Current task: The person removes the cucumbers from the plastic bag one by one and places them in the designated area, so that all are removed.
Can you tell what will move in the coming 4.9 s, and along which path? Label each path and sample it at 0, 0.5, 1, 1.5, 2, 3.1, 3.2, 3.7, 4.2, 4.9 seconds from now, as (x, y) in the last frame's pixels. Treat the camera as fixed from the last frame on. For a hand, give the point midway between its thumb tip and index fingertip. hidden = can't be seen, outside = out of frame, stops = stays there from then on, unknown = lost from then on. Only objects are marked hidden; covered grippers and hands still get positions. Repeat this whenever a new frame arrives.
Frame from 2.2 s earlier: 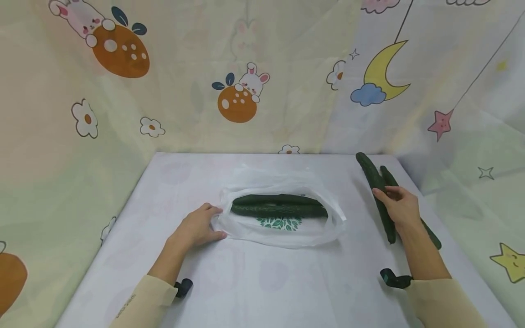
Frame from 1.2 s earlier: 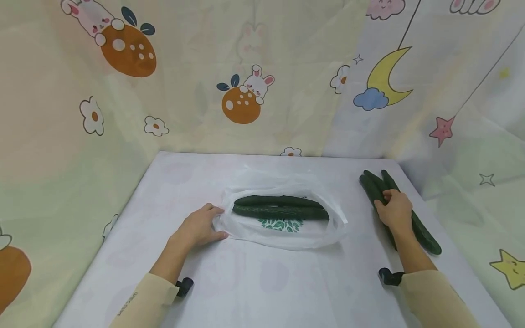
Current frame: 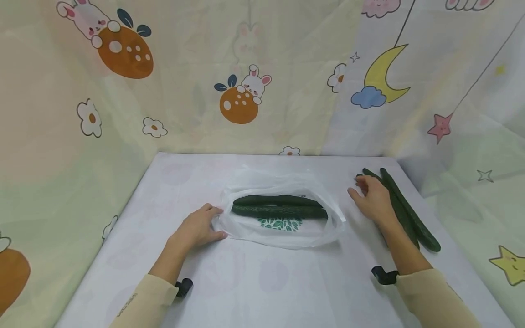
right hand: (358, 185) (352, 183) (350, 180) (343, 178) (335, 176) (320, 173) (317, 173) (308, 175) (297, 180) (289, 189)

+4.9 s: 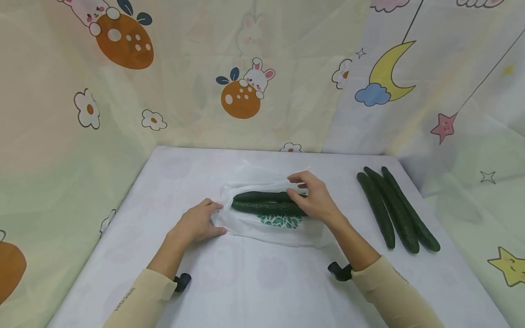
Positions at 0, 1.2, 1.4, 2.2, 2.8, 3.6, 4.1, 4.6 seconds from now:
dark green cucumber: (279, 209) (278, 208) (278, 208) (279, 209) (278, 211) (273, 197) (277, 193) (283, 185)
right hand: (290, 186) (278, 206) (277, 207) (274, 212) (276, 211) (274, 199) (274, 193) (280, 183)

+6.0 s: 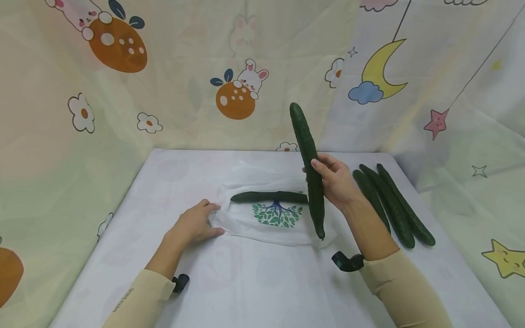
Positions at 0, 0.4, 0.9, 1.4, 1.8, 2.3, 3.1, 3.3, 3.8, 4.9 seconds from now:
dark green cucumber: (313, 169) (325, 172) (346, 175) (356, 184) (355, 192) (357, 199) (365, 206) (365, 206) (363, 209) (360, 210)
right hand: (312, 159) (326, 160) (348, 163) (358, 173) (358, 179) (358, 184) (365, 189) stops

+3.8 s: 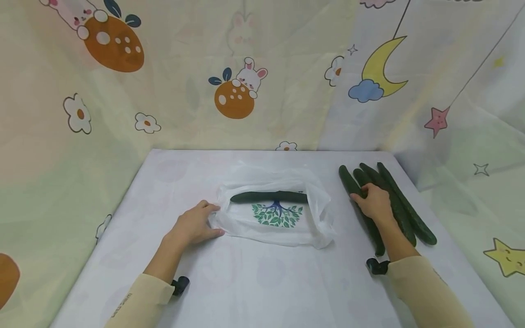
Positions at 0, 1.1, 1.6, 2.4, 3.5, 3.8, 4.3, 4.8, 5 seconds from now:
right hand: (362, 193) (363, 190) (358, 185) (348, 176) (325, 169) (319, 169) (305, 170) (286, 176) (279, 178)

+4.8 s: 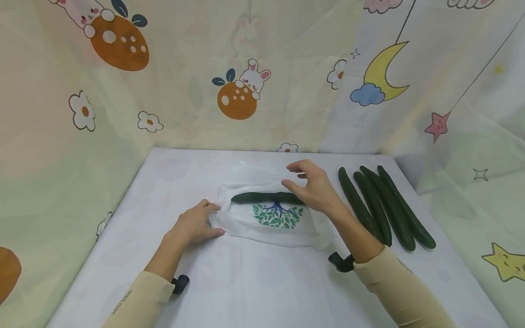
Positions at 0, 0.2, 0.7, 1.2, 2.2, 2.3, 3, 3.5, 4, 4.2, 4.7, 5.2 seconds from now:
dark green cucumber: (274, 197) (274, 197) (274, 197) (274, 196) (275, 195) (275, 195) (275, 195) (274, 198) (272, 200) (272, 199) (269, 197) (261, 191)
right hand: (287, 177) (281, 179) (268, 190) (267, 194) (272, 194) (272, 194) (274, 195) (273, 199) (271, 202) (271, 201) (268, 199) (263, 193)

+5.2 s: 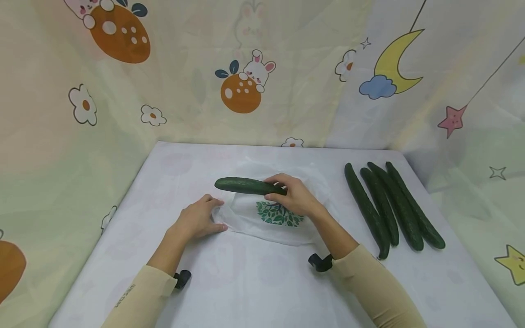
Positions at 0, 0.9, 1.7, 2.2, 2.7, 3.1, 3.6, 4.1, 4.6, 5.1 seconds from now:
dark green cucumber: (264, 188) (252, 189) (254, 188) (268, 183) (288, 179) (319, 171) (348, 173) (358, 184) (355, 191) (350, 198)
right hand: (266, 191) (253, 192) (255, 192) (268, 187) (288, 180) (317, 169) (348, 168) (360, 177) (358, 183) (354, 189)

